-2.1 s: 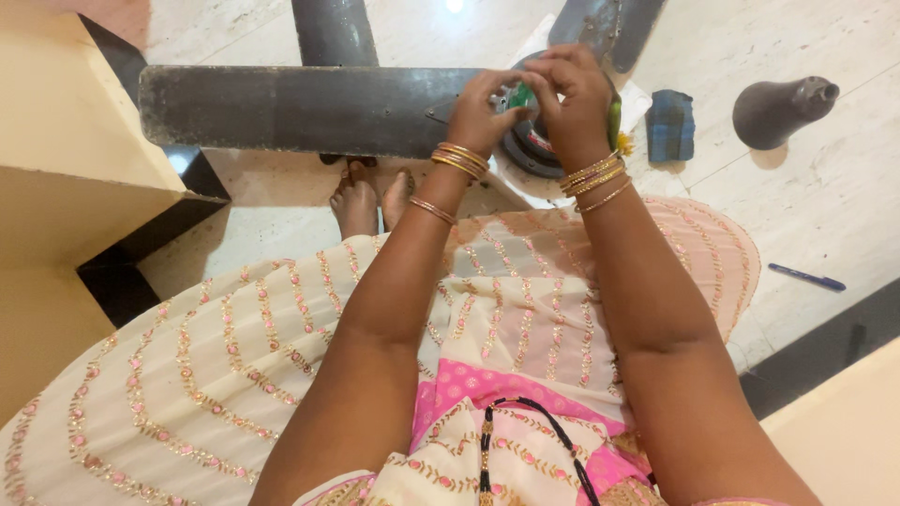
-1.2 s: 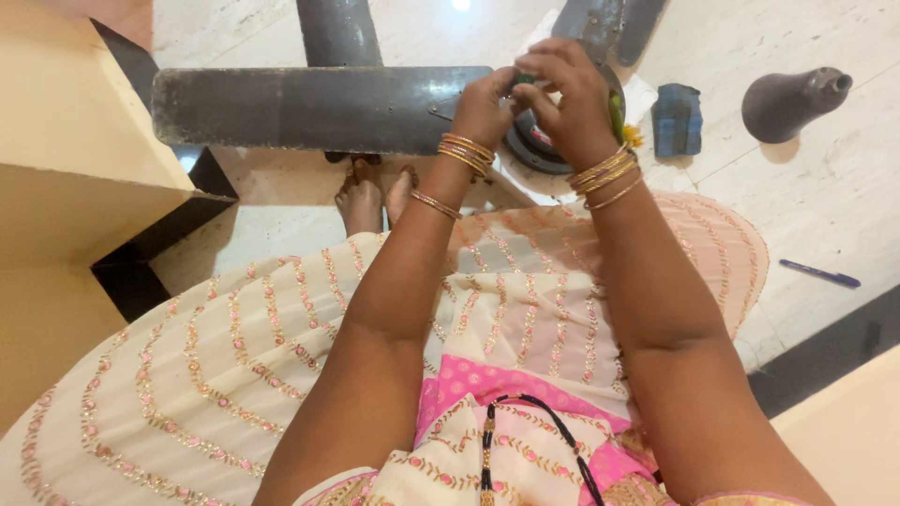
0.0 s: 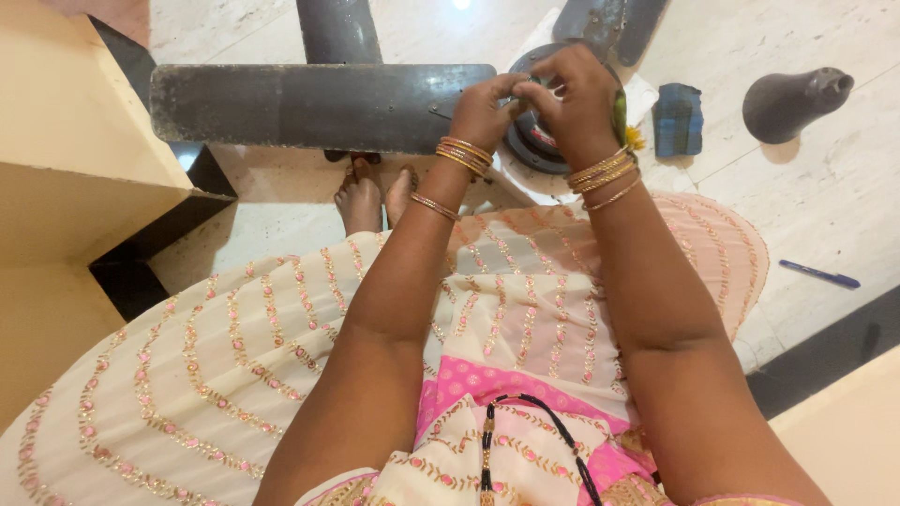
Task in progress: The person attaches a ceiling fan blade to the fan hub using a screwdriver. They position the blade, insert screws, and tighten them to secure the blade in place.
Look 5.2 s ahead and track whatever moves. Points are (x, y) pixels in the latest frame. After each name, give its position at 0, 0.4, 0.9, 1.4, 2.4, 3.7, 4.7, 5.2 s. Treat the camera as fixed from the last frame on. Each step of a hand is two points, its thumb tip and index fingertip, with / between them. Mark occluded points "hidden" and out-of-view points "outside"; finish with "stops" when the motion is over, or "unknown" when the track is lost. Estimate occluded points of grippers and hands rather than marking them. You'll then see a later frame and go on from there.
green-handled screwdriver: (532, 82) (528, 85) (527, 86) (522, 92) (521, 83) (521, 85) (515, 98) (519, 87)
left hand: (528, 101)/(527, 77) (530, 101)/(529, 79) (527, 101)/(526, 78) (524, 105)/(523, 79) (523, 104)/(519, 80) (512, 110)/(518, 85) (520, 107)/(519, 89) (523, 102)/(514, 80)
right hand: (519, 87)/(537, 69) (515, 87)/(533, 71) (524, 98)/(534, 66) (525, 100)/(524, 72) (514, 87)/(527, 76) (502, 85)/(527, 75) (521, 107)/(511, 83) (508, 97)/(519, 83)

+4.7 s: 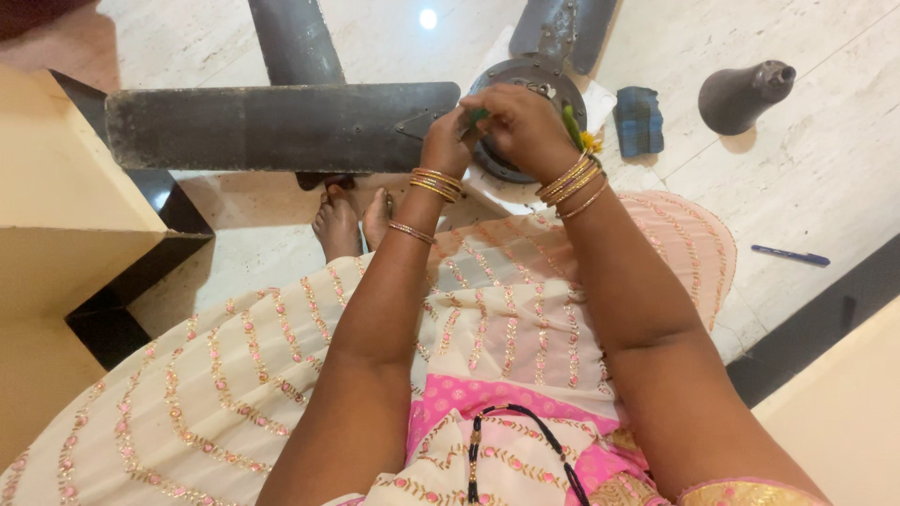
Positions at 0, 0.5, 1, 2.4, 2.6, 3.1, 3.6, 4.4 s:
green-handled screwdriver: (477, 115) (480, 105) (483, 105) (484, 103) (490, 112) (514, 102) (495, 120) (497, 117)
left hand: (484, 123)/(482, 106) (486, 118)/(474, 98) (479, 122)/(479, 98) (480, 127)/(478, 105) (481, 129)/(478, 109) (464, 203)/(466, 199) (461, 209)/(462, 204) (455, 205)/(457, 200)
right hand: (481, 123)/(468, 103) (468, 115)/(478, 101) (468, 112)/(480, 99) (473, 118)/(490, 95) (477, 115)/(478, 96) (515, 73)/(518, 57) (485, 95)/(488, 70) (495, 84)/(497, 55)

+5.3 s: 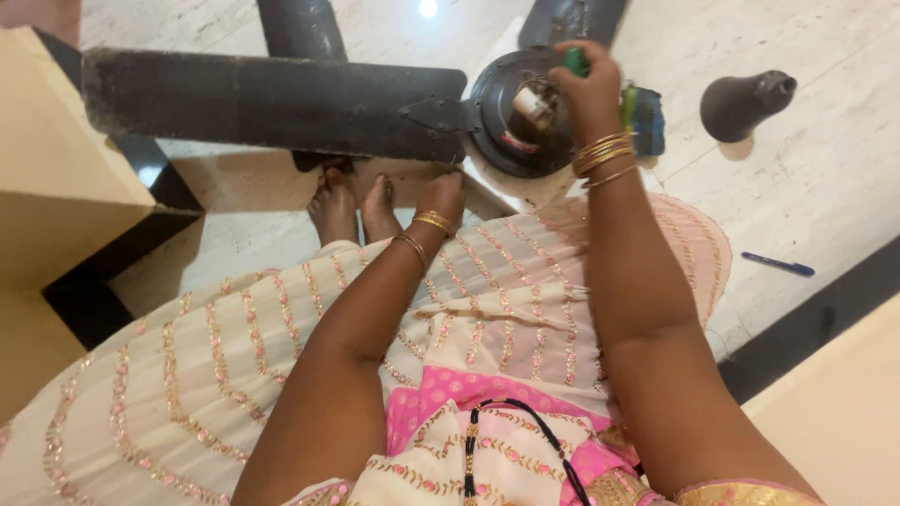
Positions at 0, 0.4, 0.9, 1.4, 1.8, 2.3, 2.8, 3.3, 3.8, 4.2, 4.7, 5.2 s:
green-handled screwdriver: (575, 63) (650, 62) (631, 83) (621, 79) (625, 87) (599, 90) (491, 152) (512, 136) (514, 130) (539, 89) (494, 97) (490, 99)
left hand: (457, 185)/(458, 185) (462, 174)/(451, 168) (458, 169)/(447, 165) (461, 174)/(456, 173) (465, 178)/(456, 177) (472, 190)/(470, 187) (468, 151)/(464, 142) (442, 107)/(418, 78) (400, 99)/(366, 85) (414, 111)/(375, 63) (461, 158)/(459, 103) (460, 161)/(461, 105)
right hand: (554, 75)/(558, 55) (622, 66)/(630, 51) (618, 90)/(616, 73) (626, 86)/(618, 77) (624, 87)/(623, 76) (571, 90)/(569, 73) (471, 160)/(472, 145) (500, 145)/(495, 131) (496, 134)/(494, 124) (518, 84)/(514, 75) (496, 98)/(485, 99) (496, 97)/(487, 101)

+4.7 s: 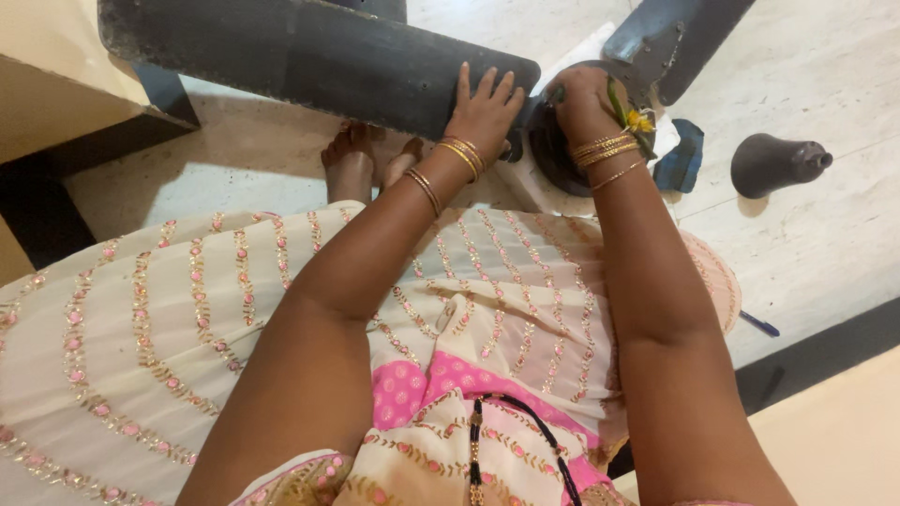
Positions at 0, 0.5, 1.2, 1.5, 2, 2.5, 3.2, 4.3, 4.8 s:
green-handled screwdriver: (557, 94) (553, 95) (566, 92) (572, 90) (583, 87) (661, 79) (613, 88) (603, 88) (602, 92)
left hand: (503, 147)/(519, 89) (499, 149)/(519, 91) (497, 159)/(515, 100) (494, 159)/(514, 101) (497, 159)/(515, 101) (500, 159)/(518, 103) (501, 154)/(520, 103) (541, 126)/(548, 103) (550, 113)/(553, 108)
right hand: (558, 95)/(547, 93) (559, 95)/(548, 96) (555, 92)/(558, 95) (548, 99)/(548, 103) (554, 80)/(573, 64) (616, 67)/(628, 71) (589, 89)/(599, 80) (589, 77)/(609, 77) (590, 79)/(610, 79)

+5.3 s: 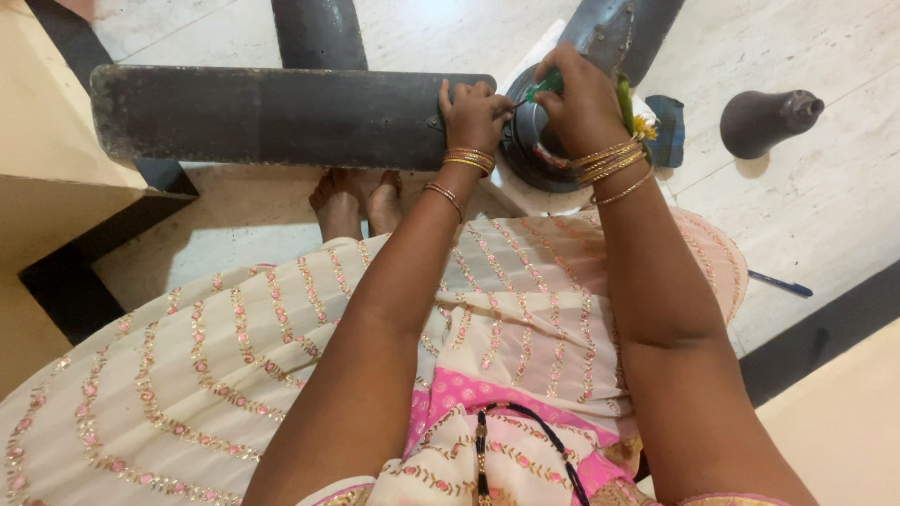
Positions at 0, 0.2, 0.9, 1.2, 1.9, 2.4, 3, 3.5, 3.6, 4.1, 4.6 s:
green-handled screwdriver: (539, 90) (540, 90) (535, 90) (536, 87) (536, 86) (528, 80) (529, 78) (532, 74) (528, 73) (529, 75) (517, 89)
left hand: (511, 115)/(513, 109) (508, 112)/(513, 107) (507, 110)/(511, 107) (507, 110)/(513, 106) (508, 112)/(512, 108) (507, 111)/(512, 108) (496, 105)/(503, 91) (528, 85)/(527, 69) (523, 85)/(524, 69) (525, 95)/(522, 72) (522, 93)/(525, 75)
right hand: (533, 96)/(547, 74) (535, 96)/(545, 75) (532, 97)/(540, 75) (528, 96)/(539, 75) (534, 84)/(540, 56) (522, 73)/(534, 45) (515, 74)/(545, 68) (514, 77)/(538, 69) (523, 88)/(535, 44) (521, 81)/(538, 65) (522, 68)/(530, 62)

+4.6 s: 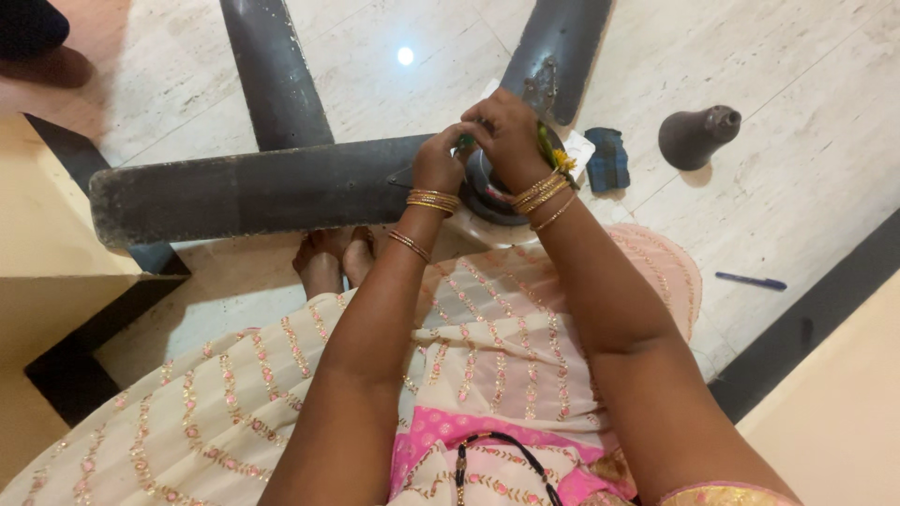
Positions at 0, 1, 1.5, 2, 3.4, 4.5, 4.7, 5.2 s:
right hand: (465, 124)/(470, 119) (469, 140)/(475, 120) (470, 147)/(463, 126) (474, 141)/(469, 120) (462, 126)/(474, 117) (473, 137)/(466, 116) (465, 128)/(478, 122) (460, 127)/(476, 118)

